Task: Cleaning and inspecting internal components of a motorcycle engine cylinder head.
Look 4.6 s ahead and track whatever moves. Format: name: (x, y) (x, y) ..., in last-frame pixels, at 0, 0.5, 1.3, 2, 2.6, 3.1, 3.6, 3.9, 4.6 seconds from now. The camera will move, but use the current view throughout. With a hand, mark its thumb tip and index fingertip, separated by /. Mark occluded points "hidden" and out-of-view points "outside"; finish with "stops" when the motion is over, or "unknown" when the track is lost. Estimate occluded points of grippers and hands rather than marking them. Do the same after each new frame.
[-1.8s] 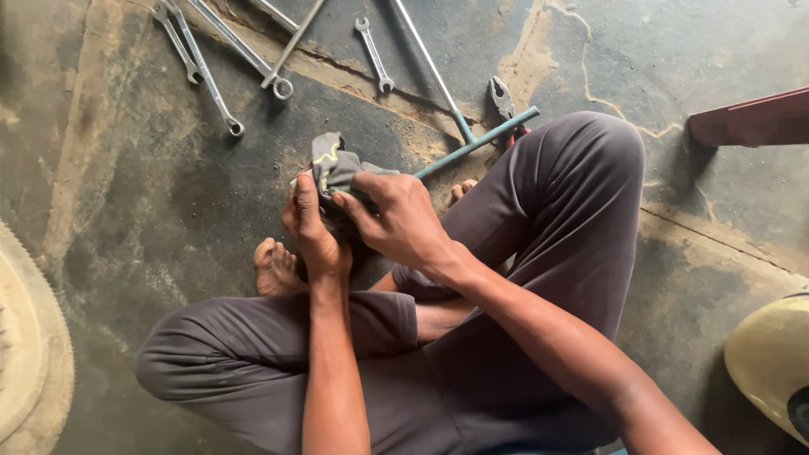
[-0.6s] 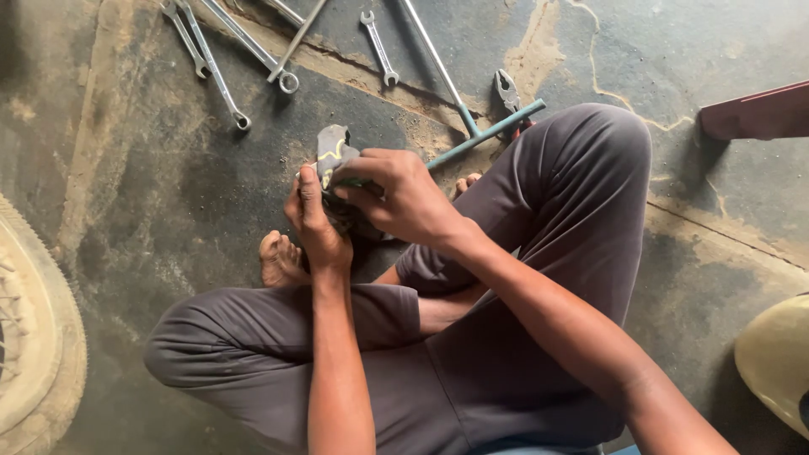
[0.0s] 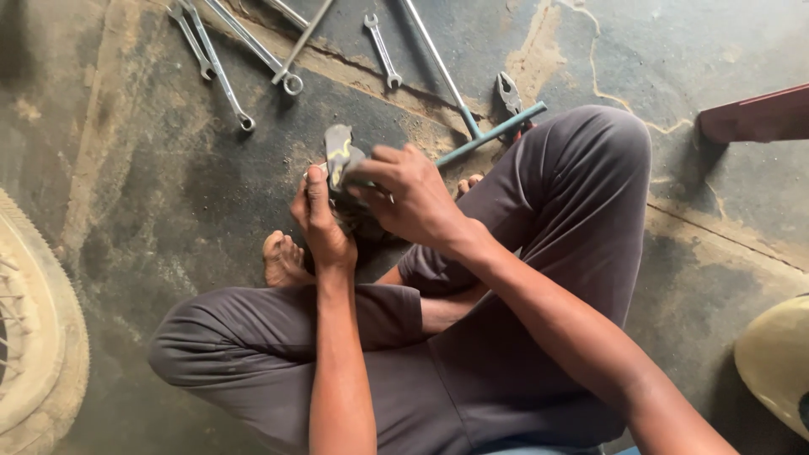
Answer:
square metal engine cover with round recess: (330, 202) (337, 210) (328, 200) (330, 196) (337, 199) (329, 218) (313, 260) (323, 268) (335, 282)
grey cleaning rag: (348, 171) (360, 193) (346, 179) (346, 174) (351, 173) (372, 194) (371, 225) (345, 223) (334, 231)
small green screwdriver: (362, 167) (362, 162) hidden hidden hidden hidden (400, 202) (359, 249) hidden
left hand: (310, 172)/(337, 169) (313, 174)/(334, 175) (312, 172)/(330, 158) (318, 173)/(331, 157) (327, 175)/(332, 162) (296, 203)/(316, 182) (279, 238)/(304, 222) (300, 236)/(327, 237) (314, 245)/(335, 240)
right hand: (357, 192)/(351, 179) (352, 172)/(350, 160) (354, 184)/(351, 173) (355, 193)/(348, 178) (363, 189)/(360, 176) (400, 152)/(388, 155) (388, 216)/(384, 208) (338, 266)/(339, 249) (347, 269)/(331, 254)

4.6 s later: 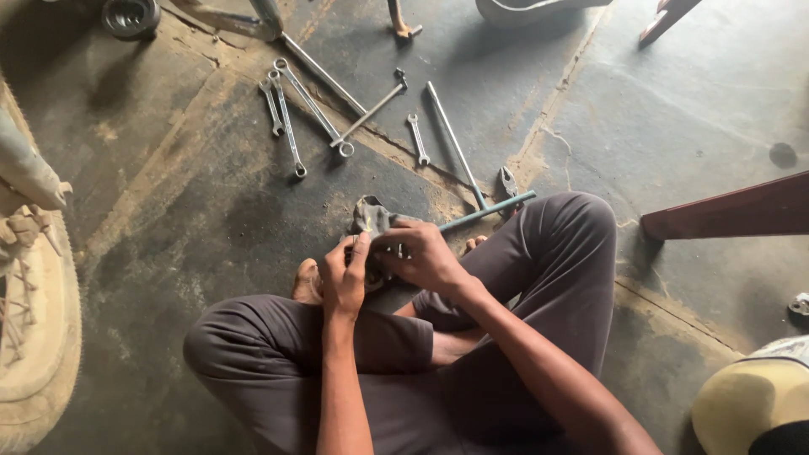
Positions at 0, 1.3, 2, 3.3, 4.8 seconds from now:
grey cleaning rag: (379, 227) (386, 231) (394, 242) (381, 233) (397, 225)
left hand: (362, 235)/(372, 240) (350, 237)/(370, 244) (336, 240)/(356, 245) (336, 234)/(356, 240) (334, 233)/(355, 236)
right hand: (382, 259)/(373, 244) (393, 274)/(373, 248) (426, 217)/(418, 206) (382, 282)/(351, 263) (415, 212)/(415, 204)

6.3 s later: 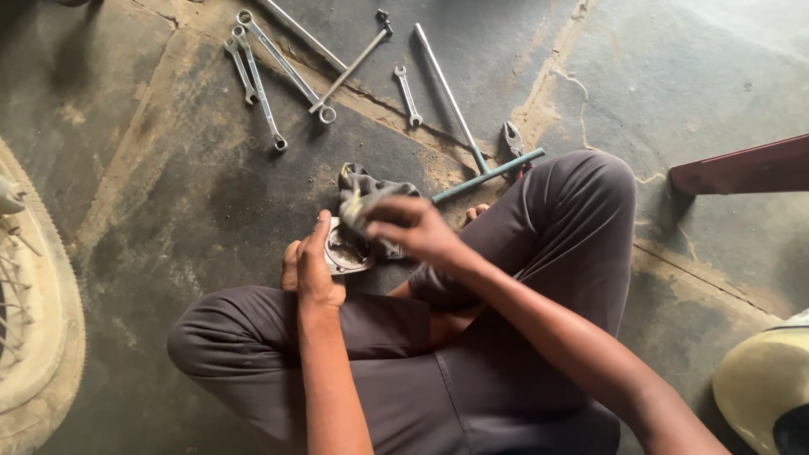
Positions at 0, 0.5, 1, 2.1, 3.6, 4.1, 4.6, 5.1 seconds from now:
square metal engine cover with round recess: (346, 248) (353, 255) (352, 253) (336, 236) (329, 203) (316, 215) stops
grey cleaning rag: (373, 205) (373, 203) (374, 204) (376, 195) hidden (369, 226) (357, 201) (361, 203)
small green screwdriver: hidden (385, 232) hidden hidden hidden hidden (355, 234) (353, 237)
left hand: (321, 216)/(336, 221) (331, 218)/(354, 218) (334, 216)/(358, 219) (315, 211)/(329, 211) (330, 200)/(344, 185) (277, 213)/(294, 188) (280, 213)/(300, 189) (279, 222)/(294, 193)
right hand: (371, 227)/(361, 213) (368, 244)/(360, 230) (363, 252)/(360, 241) (367, 233)/(369, 228) unknown

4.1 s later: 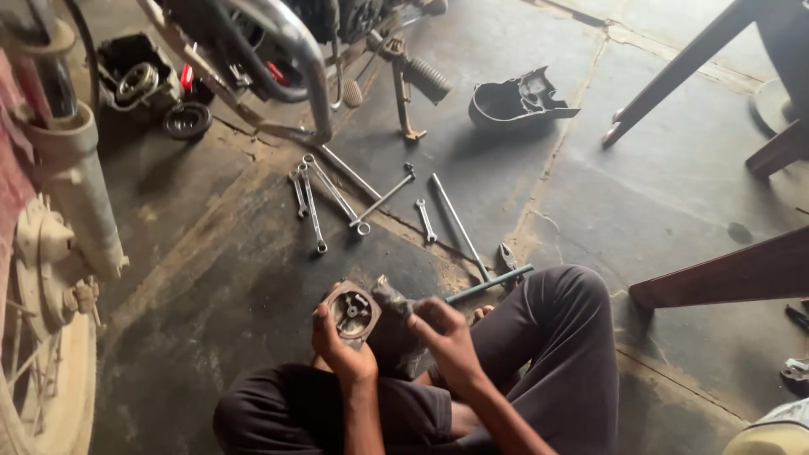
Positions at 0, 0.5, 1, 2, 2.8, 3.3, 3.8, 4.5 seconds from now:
grey cleaning rag: (397, 326) (388, 303) (394, 304) (390, 301) (394, 301) (405, 322) stops
small green screwdriver: hidden (401, 326) (400, 328) (398, 331) (427, 306) (441, 294) (407, 233) (407, 233)
left hand: (320, 308)/(334, 289) (330, 307)/(344, 289) (334, 312)/(343, 291) (349, 310)/(342, 292) (345, 311)/(339, 293) (333, 313)/(326, 298) (325, 313)/(316, 298) (323, 314)/(315, 299)
right hand: (405, 321)/(407, 319) (381, 316)/(385, 314) (385, 340)/(385, 335) (384, 327)/(385, 321) (377, 342)/(370, 333) (425, 292)/(426, 279) (412, 296)/(395, 265) (439, 297)/(445, 280)

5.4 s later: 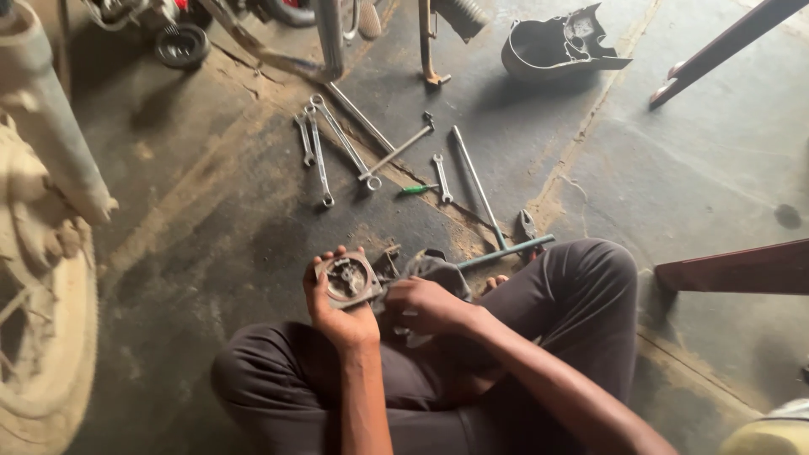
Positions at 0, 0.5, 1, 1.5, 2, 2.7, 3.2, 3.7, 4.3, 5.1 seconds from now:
square metal engine cover with round recess: (348, 278) (358, 279) (354, 280) (356, 282) (363, 281) (372, 284) (369, 283) (364, 280) (371, 286) (371, 284)
grey cleaning rag: (427, 284) (409, 283) (411, 292) (414, 284) (414, 279) (397, 263) (409, 270) (416, 290) (417, 280) (416, 283)
left hand: (323, 276)/(317, 258) (341, 274)/(334, 255) (340, 277)/(332, 256) (339, 278)/(330, 258) (344, 276)/(337, 256) (354, 269)/(356, 251) (348, 273)/(350, 255) (350, 273)/(344, 255) (357, 278)/(345, 269) (366, 282)/(348, 263)
right hand: (400, 315)/(385, 301) (403, 291)/(397, 262) (386, 325)/(382, 301) (396, 313)/(401, 285) (398, 296)/(405, 265) (401, 279)/(397, 246) (404, 294)/(406, 266) (398, 333)/(399, 305) (404, 305)/(407, 289) (398, 306)/(407, 288)

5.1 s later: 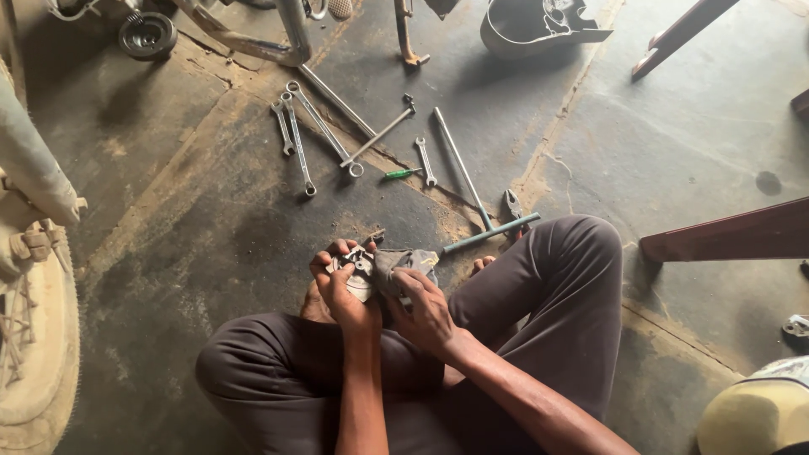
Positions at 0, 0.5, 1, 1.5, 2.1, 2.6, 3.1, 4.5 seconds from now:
grey cleaning rag: (403, 269) (399, 276) (405, 274) (385, 289) (401, 288) (404, 281) (393, 281) (417, 266)
left hand: (352, 271)/(332, 253) (356, 272)/(333, 257) (328, 257)/(331, 241) (323, 267)/(330, 246) (308, 257)/(338, 226) (329, 245)/(356, 235) (306, 255)/(334, 226) (318, 255)/(325, 225)
right hand: (385, 294)/(393, 275) (400, 295)/(413, 270) (399, 307)/(412, 285) (390, 315)/(402, 289) (399, 304)/(418, 280) (402, 303)/(400, 280) (390, 317)/(392, 288) (434, 258)/(437, 240)

